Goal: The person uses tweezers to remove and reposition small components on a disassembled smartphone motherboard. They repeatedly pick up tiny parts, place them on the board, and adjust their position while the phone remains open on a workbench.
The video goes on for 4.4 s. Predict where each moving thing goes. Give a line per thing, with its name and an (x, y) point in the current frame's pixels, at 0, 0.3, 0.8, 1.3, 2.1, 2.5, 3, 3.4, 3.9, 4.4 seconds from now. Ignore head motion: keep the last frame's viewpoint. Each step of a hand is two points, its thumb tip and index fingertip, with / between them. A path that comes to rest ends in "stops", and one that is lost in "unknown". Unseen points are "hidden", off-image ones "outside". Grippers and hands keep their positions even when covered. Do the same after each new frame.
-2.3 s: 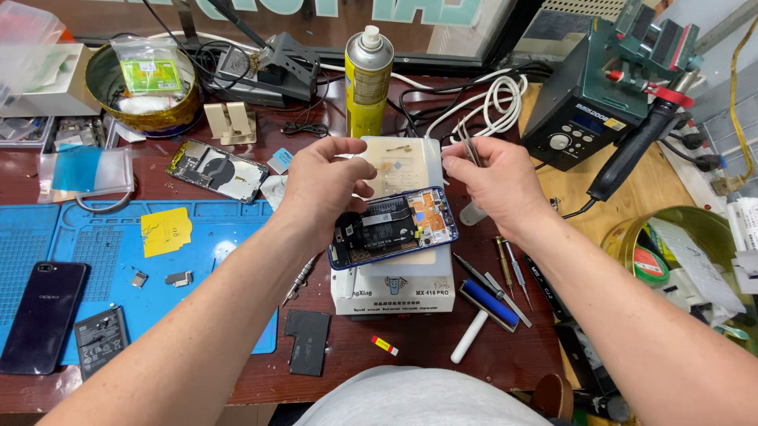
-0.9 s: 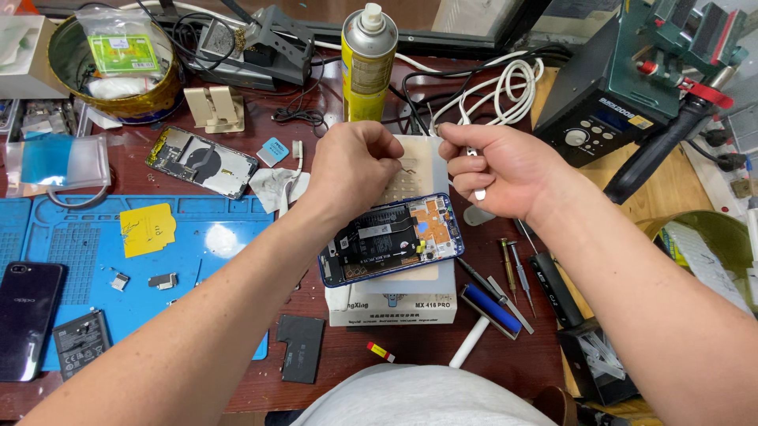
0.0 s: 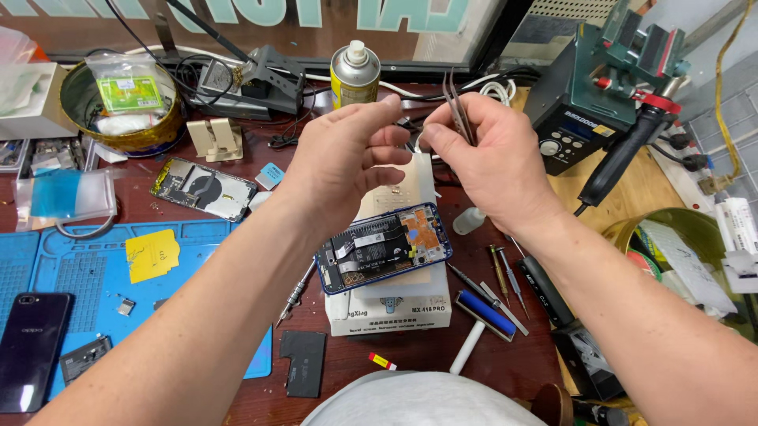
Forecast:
curved metal tweezers: (458, 112) (474, 119) (472, 146) (472, 150) (458, 155) (418, 139) (415, 133) (423, 146) (411, 168) (412, 166)
tiny gold flex cable: (409, 127) (420, 134) (422, 160) (421, 167) (431, 168) (388, 158) (388, 158) (394, 171) hidden hidden
left hand: (392, 111)/(397, 116) (405, 132)/(402, 118) (409, 156)/(410, 148) (409, 164)/(412, 148) (364, 159)/(359, 138) (374, 158)/(371, 136) (370, 156)/(368, 146) (380, 182)/(380, 181) (371, 179)/(374, 168) (378, 183)/(378, 168)
right hand: (427, 128)/(428, 127) (433, 142)/(439, 138) (430, 170)/(435, 149) (433, 175)/(435, 163) (429, 174)/(431, 160) (402, 156)/(400, 141) (403, 158)/(402, 148) (414, 162)/(413, 155) (406, 187)/(398, 152) (405, 183)/(398, 150)

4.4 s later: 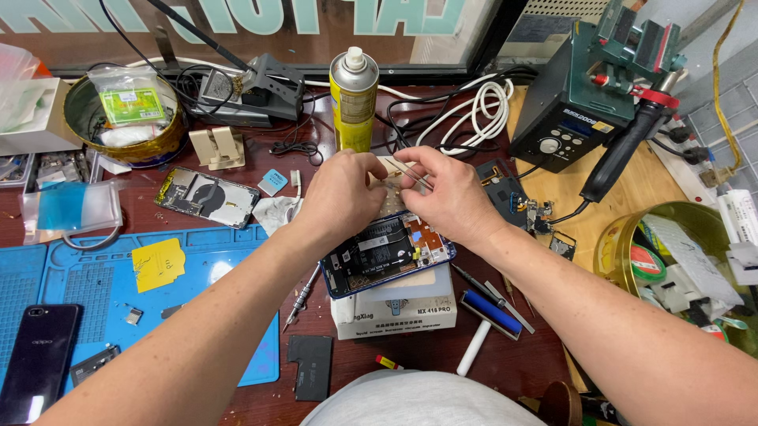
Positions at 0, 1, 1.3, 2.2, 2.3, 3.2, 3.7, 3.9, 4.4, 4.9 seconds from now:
curved metal tweezers: (412, 174) (456, 145) (467, 158) (468, 193) (468, 193) (466, 191) (464, 199) (464, 198) (465, 199) (461, 206)
tiny gold flex cable: hidden (413, 165) (419, 176) (423, 212) (422, 212) (422, 215) (424, 218) stops
left hand: (378, 192)/(378, 176) (409, 172)/(403, 178) (417, 183)/(409, 189) (405, 216)/(405, 212) (406, 217)/(405, 212) (409, 219)/(404, 215) (411, 221)/(404, 218) (412, 220)/(404, 219) (413, 222)/(406, 222) (410, 226)/(408, 224)
right hand: (405, 191)/(397, 158) (428, 173)/(428, 134) (432, 185)/(434, 141) (433, 218)/(434, 178) (433, 218)/(432, 178) (431, 217)/(431, 175) (433, 220)/(431, 173) (434, 220)/(432, 173) (435, 221)/(433, 174) (433, 224)/(432, 181)

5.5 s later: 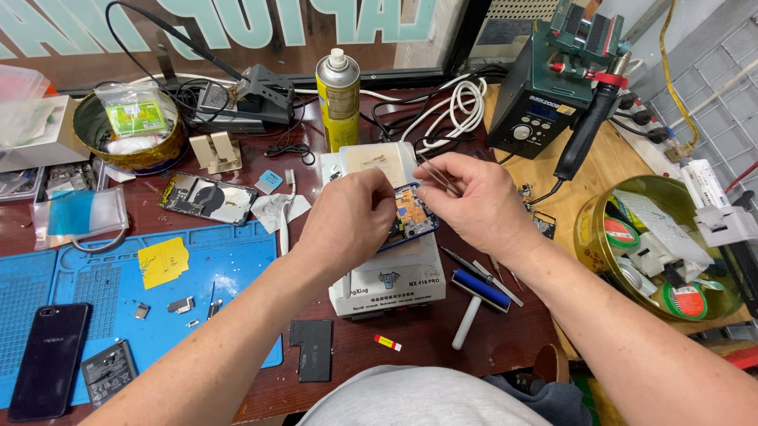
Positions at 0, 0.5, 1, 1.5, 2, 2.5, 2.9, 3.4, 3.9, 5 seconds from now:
curved metal tweezers: (438, 176) (422, 183) (417, 171) (408, 174) (406, 175) (404, 177) (404, 172) (404, 166) (403, 170) (422, 170)
left hand: (387, 201)/(386, 202) (385, 196)/(386, 197) (381, 194)/(377, 176) (350, 190)/(358, 170) (359, 192)/(358, 168) (377, 192)/(360, 174) (377, 190)/(361, 175) (377, 191)/(360, 173) (376, 190)/(362, 173) (383, 191)/(369, 175)
right hand: (419, 191)/(416, 176) (412, 196)/(410, 190) (412, 184)/(410, 180) (406, 184)/(403, 180) (401, 185)/(401, 180) (401, 188)/(400, 181) (404, 189)/(399, 185) (398, 184)/(397, 180) (398, 190)/(398, 181) (421, 184)/(417, 171)

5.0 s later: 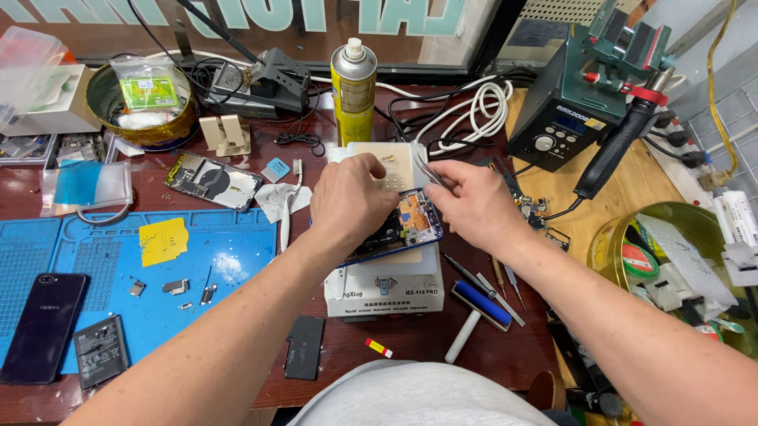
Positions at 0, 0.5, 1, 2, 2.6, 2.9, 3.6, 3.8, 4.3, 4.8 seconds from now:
curved metal tweezers: (434, 175) (435, 208) (428, 199) (428, 201) (426, 198) (428, 199) (429, 201) stops
left hand: (390, 194)/(378, 175) (389, 192)/(388, 189) (382, 192)/(384, 184) (384, 194)/(389, 190) stops
right hand: (430, 191)/(428, 176) (432, 214)/(430, 201) (430, 210)/(428, 188) (433, 206)/(426, 196) stops

